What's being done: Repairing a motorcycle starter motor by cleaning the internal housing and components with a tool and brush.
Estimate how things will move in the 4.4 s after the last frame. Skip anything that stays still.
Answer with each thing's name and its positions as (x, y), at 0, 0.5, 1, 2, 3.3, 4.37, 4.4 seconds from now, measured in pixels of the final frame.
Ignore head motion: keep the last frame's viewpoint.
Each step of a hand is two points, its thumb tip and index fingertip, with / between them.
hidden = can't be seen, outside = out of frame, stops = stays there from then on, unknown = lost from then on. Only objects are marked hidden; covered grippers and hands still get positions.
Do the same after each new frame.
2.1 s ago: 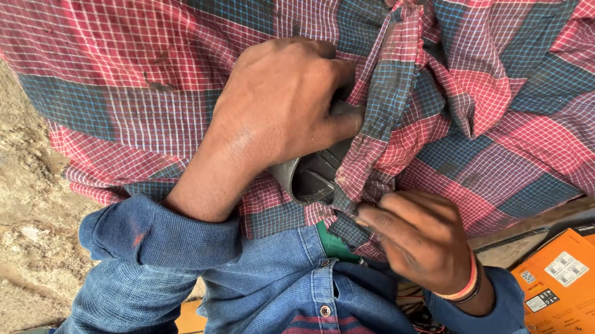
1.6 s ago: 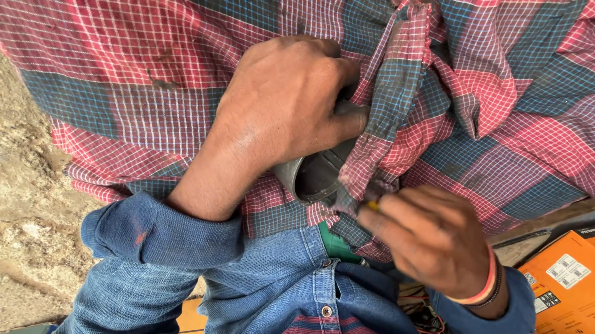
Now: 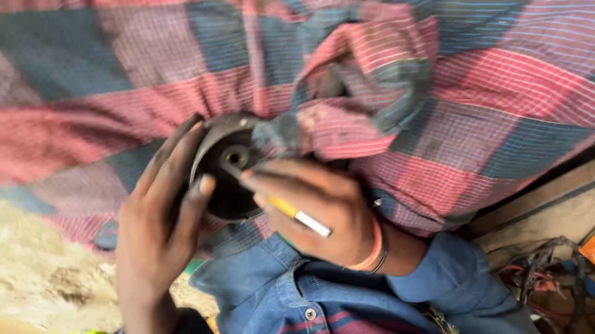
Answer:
round grey metal motor end cap: (232, 167) (209, 176) (206, 175) (208, 174) (206, 174) (199, 175) (199, 176)
thin metal tool with yellow grip: (279, 202) (267, 171) (252, 170) (260, 177) (274, 180) (237, 203) (241, 207)
red and blue checkered cloth: (344, 107) (344, 107) (344, 107) (344, 107) (344, 107) (291, 114) (291, 115)
left hand: (206, 173)/(197, 123) (184, 161)/(193, 121) (186, 161)/(195, 121) (192, 164)/(199, 121) (191, 161)/(198, 120) (184, 161)/(198, 123) (184, 161)/(198, 123)
right hand: (270, 201)/(255, 173) (251, 164)/(244, 141) (232, 163)/(228, 144) (242, 160)/(238, 144) (262, 166)/(248, 153) (224, 201)/(205, 181) (228, 205)/(206, 186)

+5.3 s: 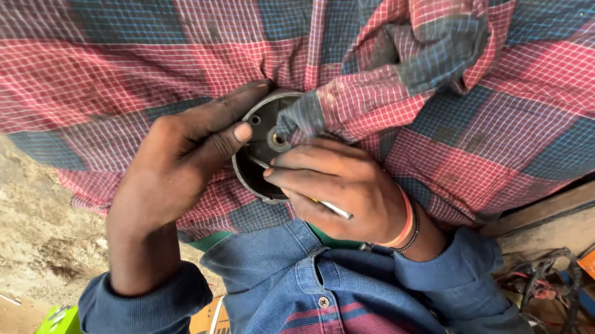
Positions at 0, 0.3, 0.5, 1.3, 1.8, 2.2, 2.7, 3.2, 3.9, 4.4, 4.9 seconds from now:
round grey metal motor end cap: (270, 145) (268, 145) (273, 147) (278, 145) (276, 145) (275, 143) (272, 139) (267, 133) (264, 133) stops
thin metal tool with yellow grip: (303, 190) (304, 193) (315, 195) (321, 195) (304, 217) (300, 212) (292, 206) (283, 199) stops
red and blue checkered cloth: (353, 97) (356, 98) (357, 100) (357, 104) (352, 105) (349, 107) (344, 107) (345, 103) (342, 100) (340, 101) (337, 99)
right hand: (286, 193)/(272, 176) (290, 200)/(273, 183) (300, 201)/(284, 187) (304, 197)/(295, 184) (289, 214)/(282, 194) (286, 200)/(282, 189) (280, 200)/(273, 183) (277, 201)/(270, 176) (279, 202)/(272, 181) (279, 202)/(273, 184) (272, 195)/(267, 175)

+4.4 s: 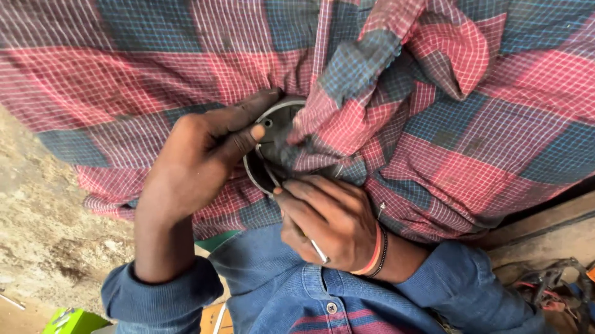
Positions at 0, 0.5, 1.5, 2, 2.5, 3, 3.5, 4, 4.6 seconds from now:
round grey metal motor end cap: (272, 143) (270, 142) (281, 147) (277, 146) (275, 144) (273, 143) (267, 146) (286, 146) (291, 148)
thin metal tool with yellow grip: (294, 208) (291, 206) (321, 186) (303, 196) (295, 199) (293, 202) (291, 194) (364, 177) (470, 171)
red and blue checkered cloth: (349, 111) (347, 110) (352, 106) (347, 110) (344, 111) (344, 107) (341, 106) (359, 98) (374, 106)
left hand: (259, 132)/(268, 93) (261, 130)/(270, 93) (268, 132)/(275, 93) (264, 124)/(272, 91) (263, 123)/(271, 90) (261, 123)/(270, 94) (257, 124)/(267, 94) (251, 123)/(257, 92) (256, 125)/(260, 97)
right hand: (286, 207)/(280, 190) (279, 200)/(275, 180) (307, 180)/(299, 153) (292, 183)/(281, 162) (286, 187)/(276, 167) (280, 188)/(272, 169) (275, 185)/(270, 168) (343, 161)/(345, 142) (488, 144)/(480, 126)

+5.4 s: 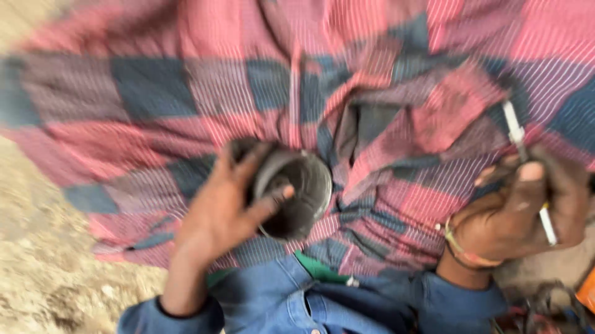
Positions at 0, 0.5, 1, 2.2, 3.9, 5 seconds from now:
round grey metal motor end cap: (292, 193) (225, 100) (226, 118) outside hidden (265, 156)
thin metal tool with yellow grip: (530, 174) (487, 171) hidden (448, 158) (445, 163) (294, 187)
left hand: (284, 195)/(268, 143) (230, 156)/(227, 104) (252, 174)/(271, 149) (380, 43)/outside unknown
right hand: (542, 165)/(536, 152) (488, 164)/(483, 155) unknown

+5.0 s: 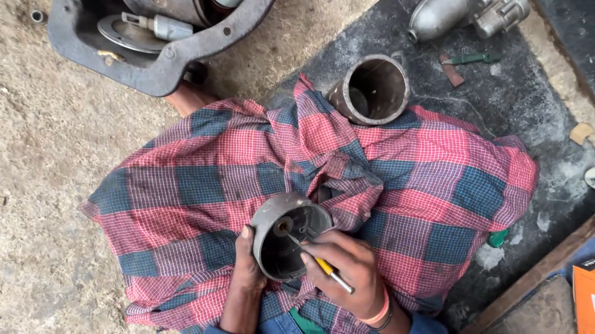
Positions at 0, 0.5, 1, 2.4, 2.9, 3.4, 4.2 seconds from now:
round grey metal motor end cap: (290, 237) (278, 254) (281, 255) hidden (280, 200) (283, 208) (280, 202)
thin metal tool with yellow grip: (322, 264) (369, 253) (388, 247) hidden hidden hidden hidden
blue and yellow toothbrush: hidden hidden hidden hidden hidden (318, 223) (320, 196)
left hand: (243, 229)/(276, 220) (210, 250)/(258, 228) (213, 247)/(262, 225) (246, 187)/(285, 179) (229, 196)/(253, 181) (236, 207)/(265, 190) (245, 203)/(265, 200)
right hand: (308, 257)/(309, 250) (400, 227)/(387, 241) (409, 212)/(395, 238) (433, 194)/(439, 189) (577, 220)/(562, 224) (343, 243)/(332, 226) (336, 212)/(330, 198)

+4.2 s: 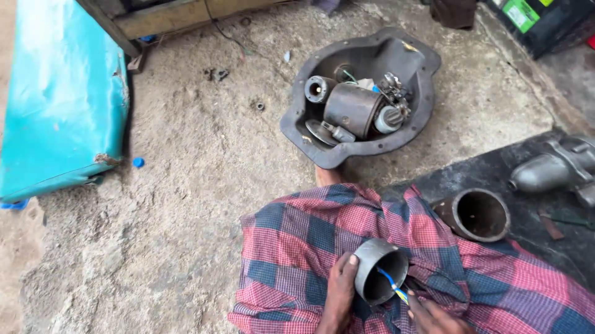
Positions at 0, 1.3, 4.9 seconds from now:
blue and yellow toothbrush: (400, 292) (426, 300) hidden
left hand: (353, 255)/(365, 263) (357, 249)/(376, 257) unknown
right hand: (410, 316)/(409, 299) (435, 316)/(436, 295) unknown

